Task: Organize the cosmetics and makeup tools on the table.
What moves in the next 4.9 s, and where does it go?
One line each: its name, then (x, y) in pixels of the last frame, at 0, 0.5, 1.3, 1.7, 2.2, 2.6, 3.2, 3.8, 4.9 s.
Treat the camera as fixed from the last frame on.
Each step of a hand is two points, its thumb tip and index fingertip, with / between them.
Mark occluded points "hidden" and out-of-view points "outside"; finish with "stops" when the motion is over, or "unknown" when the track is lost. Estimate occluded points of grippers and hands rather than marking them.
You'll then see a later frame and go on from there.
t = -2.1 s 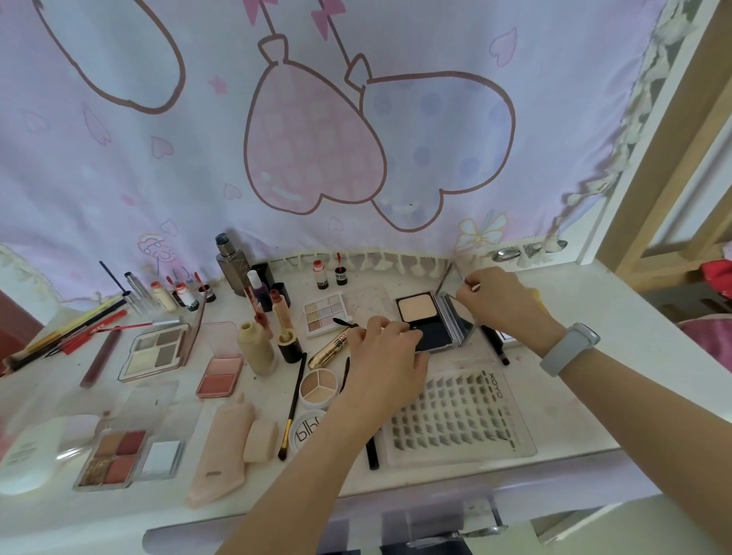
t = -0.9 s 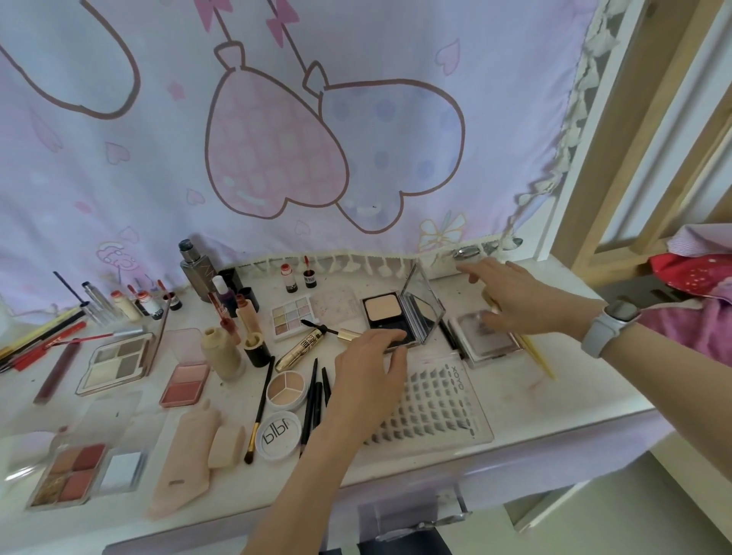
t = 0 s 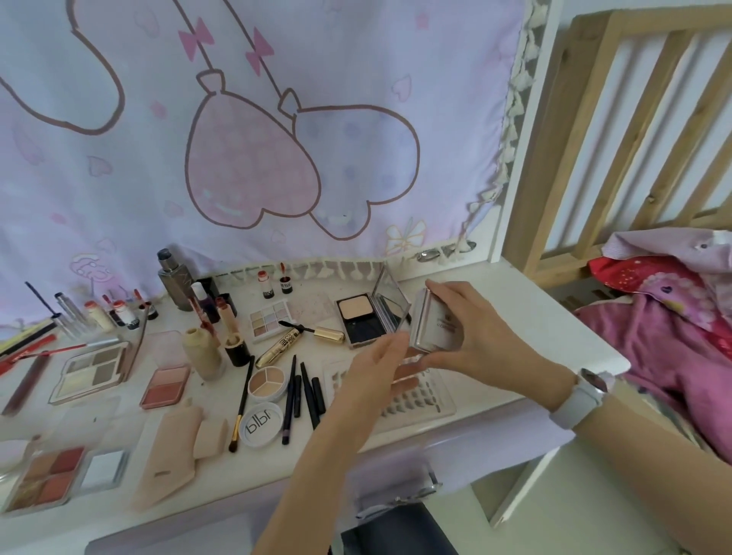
silver mirrored powder compact: (435, 323) (397, 328) (410, 313) (425, 322) (432, 319) (428, 302) (430, 287) (461, 300) (463, 275)
left hand: (405, 335)/(424, 339) (363, 326)/(381, 320) (441, 332)/(400, 269) (447, 346)/(416, 285) (453, 340)/(422, 280) (462, 328)/(412, 281) (433, 322)/(391, 280) (447, 345)/(454, 310) (510, 364)/(501, 339)
right hand: (414, 359)/(425, 276) (412, 314)/(395, 301) (417, 307)/(398, 314) (436, 320)/(424, 325) (440, 311)/(429, 315) (448, 281)/(457, 292) (468, 244)/(484, 269) (491, 259)/(513, 282) (496, 250)/(489, 263)

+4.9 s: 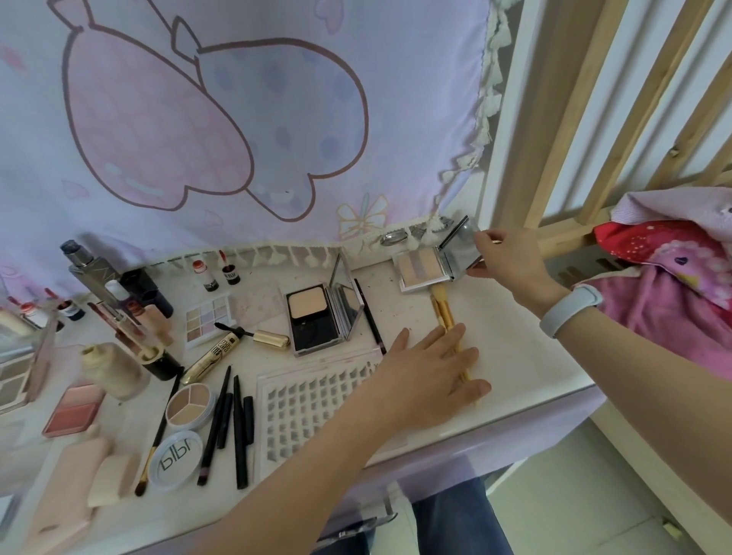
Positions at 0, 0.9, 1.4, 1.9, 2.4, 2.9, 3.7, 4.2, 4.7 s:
silver mirrored powder compact: (435, 262) (416, 270) stops
black makeup pencil: (369, 316) (369, 316) (384, 324) (425, 286) (376, 336) (360, 336) (242, 437) (256, 421) (256, 421)
black pencil cap: (359, 292) (359, 292) (371, 316) (382, 295) (353, 363) (299, 395) (175, 427) (205, 429) hidden
left hand: (480, 379)/(475, 342) (436, 333)/(436, 324) (371, 360)/(371, 356) (383, 335)/(364, 288) (369, 353)/(379, 361) (345, 360)/(347, 359) (197, 414)/(201, 405) (235, 410)/(224, 410) (268, 380)/(263, 387)
right hand: (476, 231)/(467, 246) (469, 269)/(456, 263) (408, 318)/(414, 320) (462, 271)/(458, 268) (393, 308)/(382, 321) (395, 291)/(380, 301) (245, 480)/(260, 449) (267, 475)/(284, 430) (421, 334)/(423, 317)

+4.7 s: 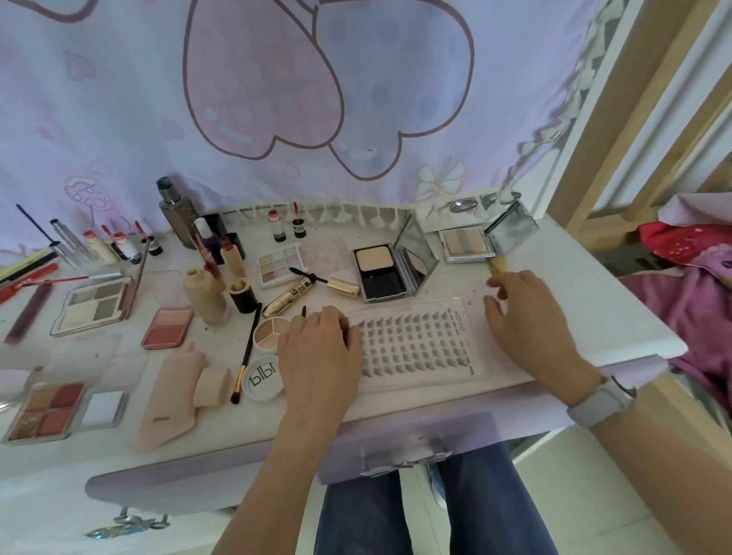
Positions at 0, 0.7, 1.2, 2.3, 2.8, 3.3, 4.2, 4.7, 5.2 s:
large yellow makeup brush: (500, 266) (520, 271) (297, 219) outside outside outside hidden hidden hidden
clear false eyelash case: (413, 342) (413, 342) (413, 342) hidden hidden hidden (419, 350) (424, 357) (438, 329)
left hand: (350, 318)/(342, 324) (356, 326)/(345, 324) (243, 327)/(245, 315) outside outside outside (366, 345)/(369, 328) (384, 336)/(385, 313) (394, 277)/(407, 288)
right hand: (489, 294)/(491, 280) (517, 269)/(520, 271) (302, 199)/(299, 196) (7, 264)/outside outside outside (444, 370)/(437, 326) (432, 374)/(435, 341) (459, 338)/(436, 313)

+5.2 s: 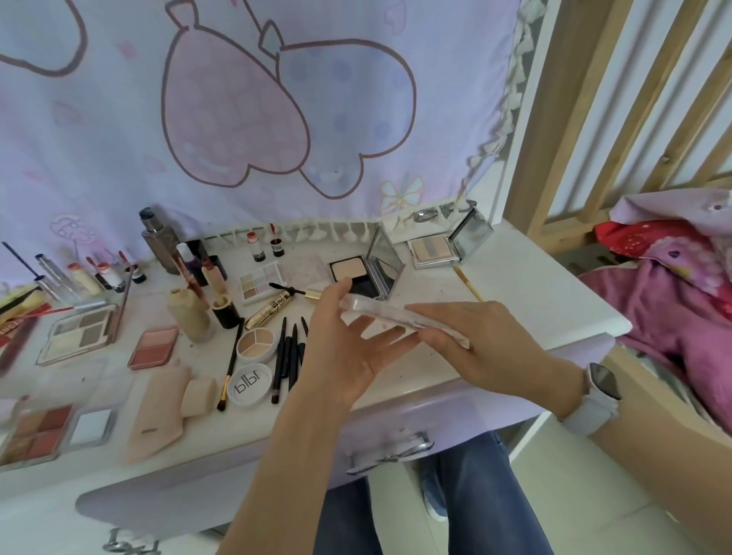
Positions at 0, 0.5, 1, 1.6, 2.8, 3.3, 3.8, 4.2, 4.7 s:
clear false eyelash case: (400, 318) (387, 327) (384, 320) (384, 312) (381, 324) (438, 348) (447, 344) (462, 320) (565, 272)
left hand: (359, 276)/(375, 288) (353, 286)/(376, 300) (337, 285)/(372, 300) (366, 278)/(380, 284) (344, 269)/(388, 280) (411, 314)/(411, 310) (468, 403)/(401, 300) (479, 369)/(417, 280) (565, 319)/(529, 241)
right hand: (417, 322)/(401, 306) (412, 339)/(384, 318) (418, 332)/(390, 307) (417, 318)/(377, 271) (455, 272)/(439, 243) (551, 283)/(528, 268) (559, 272)/(528, 285) (566, 283)/(553, 264) (691, 229)/(670, 224)

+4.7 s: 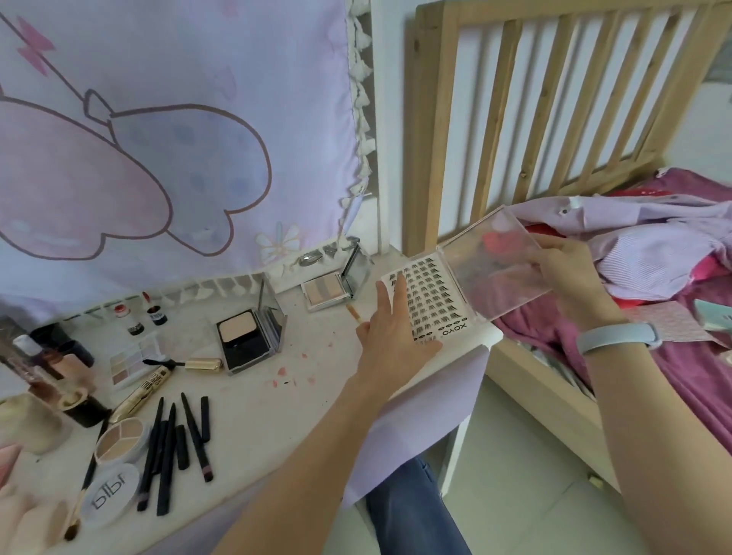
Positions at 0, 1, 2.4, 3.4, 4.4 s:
thin yellow makeup brush: (356, 316) (356, 316) (288, 358) (179, 300) outside
clear false eyelash case: (429, 300) (377, 343) (352, 358) (352, 358) hidden
left hand: (443, 340)/(401, 272) (390, 368)/(343, 306) (300, 423)/(297, 412) (215, 398)/(231, 366) outside
right hand: (521, 245)/(507, 242) (447, 279)/(442, 269) (307, 359)/(326, 346) (283, 295)/(254, 303) outside

